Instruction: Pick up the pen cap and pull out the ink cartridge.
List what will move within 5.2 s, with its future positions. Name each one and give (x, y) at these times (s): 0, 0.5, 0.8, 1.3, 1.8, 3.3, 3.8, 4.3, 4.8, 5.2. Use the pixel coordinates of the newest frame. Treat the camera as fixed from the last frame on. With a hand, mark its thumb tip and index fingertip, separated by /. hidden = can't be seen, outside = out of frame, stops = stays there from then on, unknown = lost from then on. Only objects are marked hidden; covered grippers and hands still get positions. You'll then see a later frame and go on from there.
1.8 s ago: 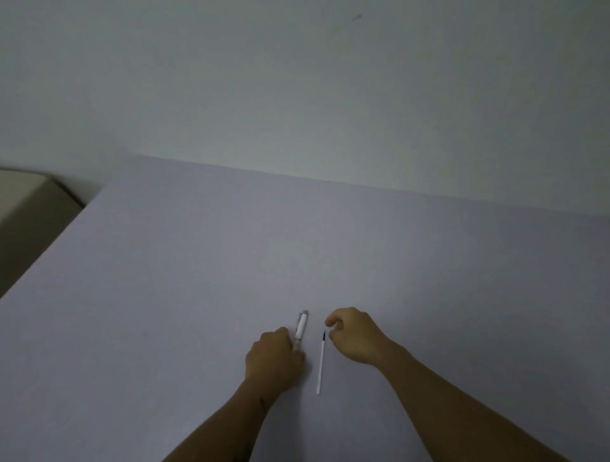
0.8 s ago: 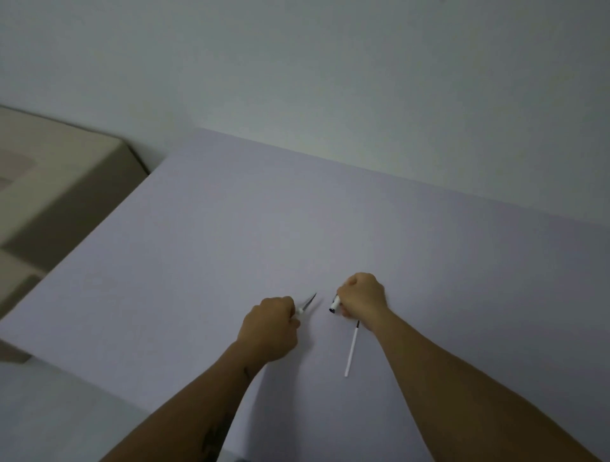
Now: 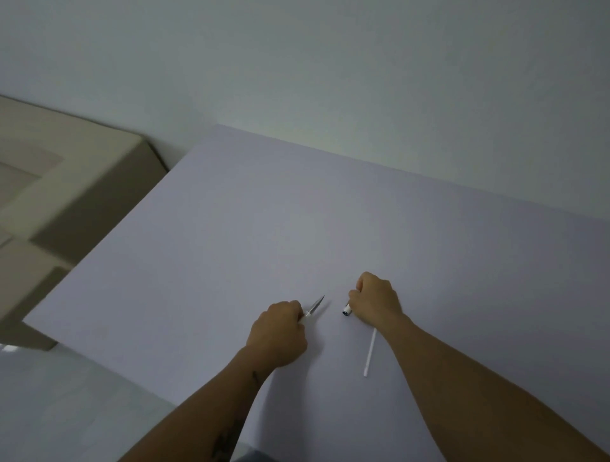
white pen barrel: (304, 317) (325, 310) (351, 314) (347, 310) (325, 315) (320, 310) stops
silver metal pen tip section: (316, 304) (337, 299) (362, 304) (360, 304) (339, 316) (333, 313) (331, 318) (330, 315) (334, 313) (340, 313)
left hand: (296, 322)/(299, 321) (325, 314)/(321, 313) (350, 313)/(347, 317) (338, 310)/(343, 316) (320, 309)/(322, 312) (315, 305)/(318, 309) stops
right hand: (356, 292)/(361, 293) (341, 294)/(340, 304) (363, 293)/(360, 303) (369, 302)/(359, 300) (349, 306)/(344, 319) (341, 307)/(337, 319) (342, 311)/(335, 318) (339, 304)/(338, 320) (342, 302)/(341, 311) (340, 317)/(337, 306)

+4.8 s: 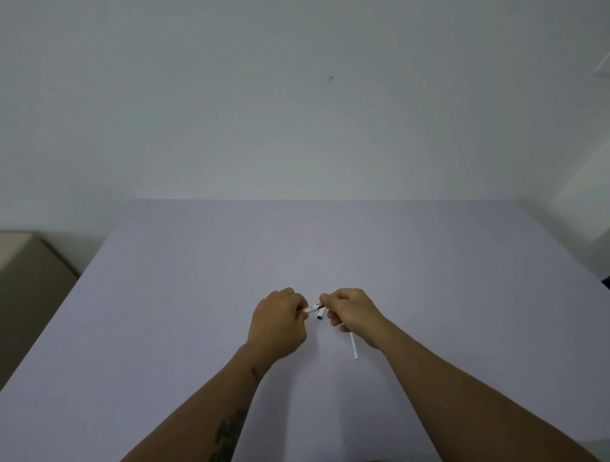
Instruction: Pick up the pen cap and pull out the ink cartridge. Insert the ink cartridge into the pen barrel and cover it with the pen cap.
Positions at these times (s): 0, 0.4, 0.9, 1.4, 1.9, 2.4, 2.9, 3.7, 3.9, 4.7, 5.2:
white pen barrel: (309, 310) (308, 311) (310, 310) (318, 306) (319, 305) (315, 310) (306, 305) (314, 320) (322, 318) (326, 330) (321, 331)
silver metal pen tip section: (321, 306) (327, 304) (327, 299) (331, 293) (334, 283) (332, 284) (345, 295) (331, 301) stops
white ink cartridge: (353, 340) (353, 340) (353, 340) (353, 340) (353, 340) (353, 340) (353, 340) (353, 340) (353, 340) (353, 340) (350, 323)
clear ink cartridge with dark tip: hidden hidden hidden hidden (326, 295) (322, 299) (310, 295) (317, 311) (324, 312) (368, 330) (368, 317)
left hand: (303, 309)/(306, 310) (303, 310)/(305, 312) (304, 311)/(308, 313) (313, 308)/(317, 311) (315, 307)/(321, 310) (311, 313)/(315, 317) (300, 310)/(302, 314) (309, 326)/(312, 328) (320, 322)/(322, 324) (321, 334)/(325, 334) (314, 336)/(321, 336)
right hand: (323, 298)/(323, 307) (325, 310)/(320, 303) (329, 307)/(318, 301) (331, 295)/(327, 293) (339, 285)/(332, 272) (336, 282)/(330, 273) (348, 290)/(345, 282) (340, 303)/(335, 306) (328, 313)/(325, 313) (369, 325)/(371, 323) (350, 333)/(353, 331)

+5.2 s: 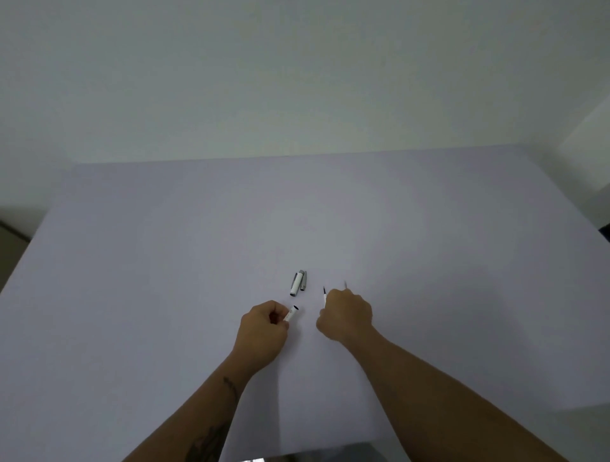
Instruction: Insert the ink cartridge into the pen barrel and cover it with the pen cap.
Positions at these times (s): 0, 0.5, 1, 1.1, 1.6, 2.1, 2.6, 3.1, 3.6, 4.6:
white pen barrel: (290, 315) (279, 315) (276, 314) (276, 312) (275, 313) (274, 311) (272, 306) (273, 306) (267, 315) (266, 315)
silver metal pen tip section: (304, 281) (304, 281) (304, 281) (304, 281) (304, 281) (304, 281) (304, 276) (310, 274) (289, 284) (279, 296)
white ink cartridge: (325, 300) (297, 271) (293, 279) (287, 285) (281, 303) (281, 298) (281, 288) (281, 289) (275, 300) hidden
left hand: (282, 321)/(290, 321) (271, 322)/(280, 321) (271, 321)/(276, 319) (272, 319)/(276, 317) (274, 320)/(276, 318) (272, 318)/(274, 315) (270, 311)/(273, 309) (271, 314)/(273, 311) (264, 320)/(268, 318) (261, 321)/(265, 321)
right hand: (325, 311)/(330, 307) (304, 278)/(304, 288) (296, 280)/(292, 289) (291, 287)/(287, 296) (285, 297)/(283, 299) (308, 292)/(306, 288) (302, 274)/(312, 281) (305, 281)/(315, 285) (298, 283)/(290, 284) (278, 292)/(278, 297)

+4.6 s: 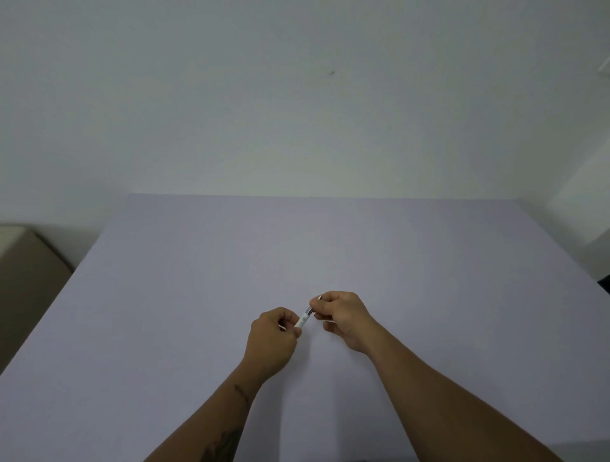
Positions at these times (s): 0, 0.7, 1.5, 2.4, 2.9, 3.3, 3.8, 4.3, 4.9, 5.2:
silver metal pen tip section: (312, 308) (315, 303) (318, 302) (314, 306) (311, 303) (314, 300) (307, 296) (310, 289) (311, 292) (315, 290)
left hand: (295, 329)/(300, 328) (298, 325)/(303, 324) (302, 323)/(309, 323) (297, 325)/(304, 324) (293, 322)/(299, 320) (297, 322)/(302, 321) (295, 320)/(299, 319) (306, 318)/(310, 316) stops
right hand: (311, 304)/(312, 308) (307, 298)/(314, 306) (317, 296)/(313, 302) (312, 298)/(314, 306) (310, 296)/(310, 304) (316, 300)/(305, 299) (308, 297)/(300, 295) (309, 287)/(301, 289) (312, 289)/(303, 291) (307, 283)/(318, 292)

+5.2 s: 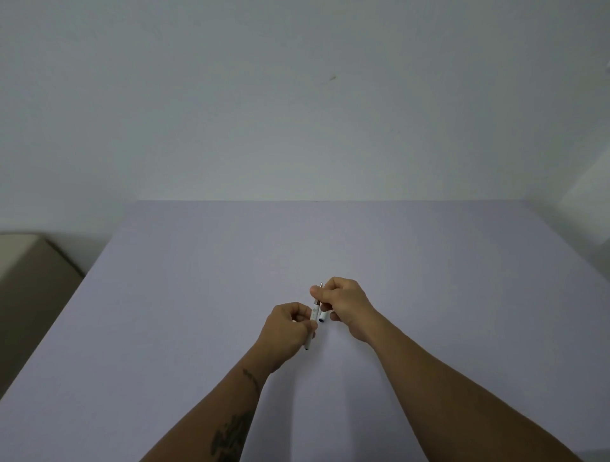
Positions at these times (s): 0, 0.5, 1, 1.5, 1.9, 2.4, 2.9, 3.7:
white pen barrel: (313, 323) (308, 324) (300, 319) (299, 311) (297, 313) (294, 320) (299, 321) (338, 333)
white pen cap with clip: (324, 316) (324, 316) (324, 316) (324, 316) (322, 318) (317, 287) (313, 295) (343, 293)
silver metal pen tip section: (319, 295) (317, 300) (309, 296) (307, 293) (303, 297) (301, 299) hidden hidden
left hand: (311, 323)/(315, 323) (306, 329)/(310, 326) (299, 326)/(300, 322) (300, 317)/(299, 315) (292, 320)/(297, 320) (291, 326)/(298, 321) (297, 327)/(302, 320) (306, 329)/(299, 314)
right hand: (311, 288)/(322, 297) (309, 295)/(316, 302) (306, 297)/(306, 304) (321, 300)/(321, 303) (320, 302)/(334, 294) (317, 287)/(316, 285) (315, 291)/(314, 294) (344, 307)/(339, 308)

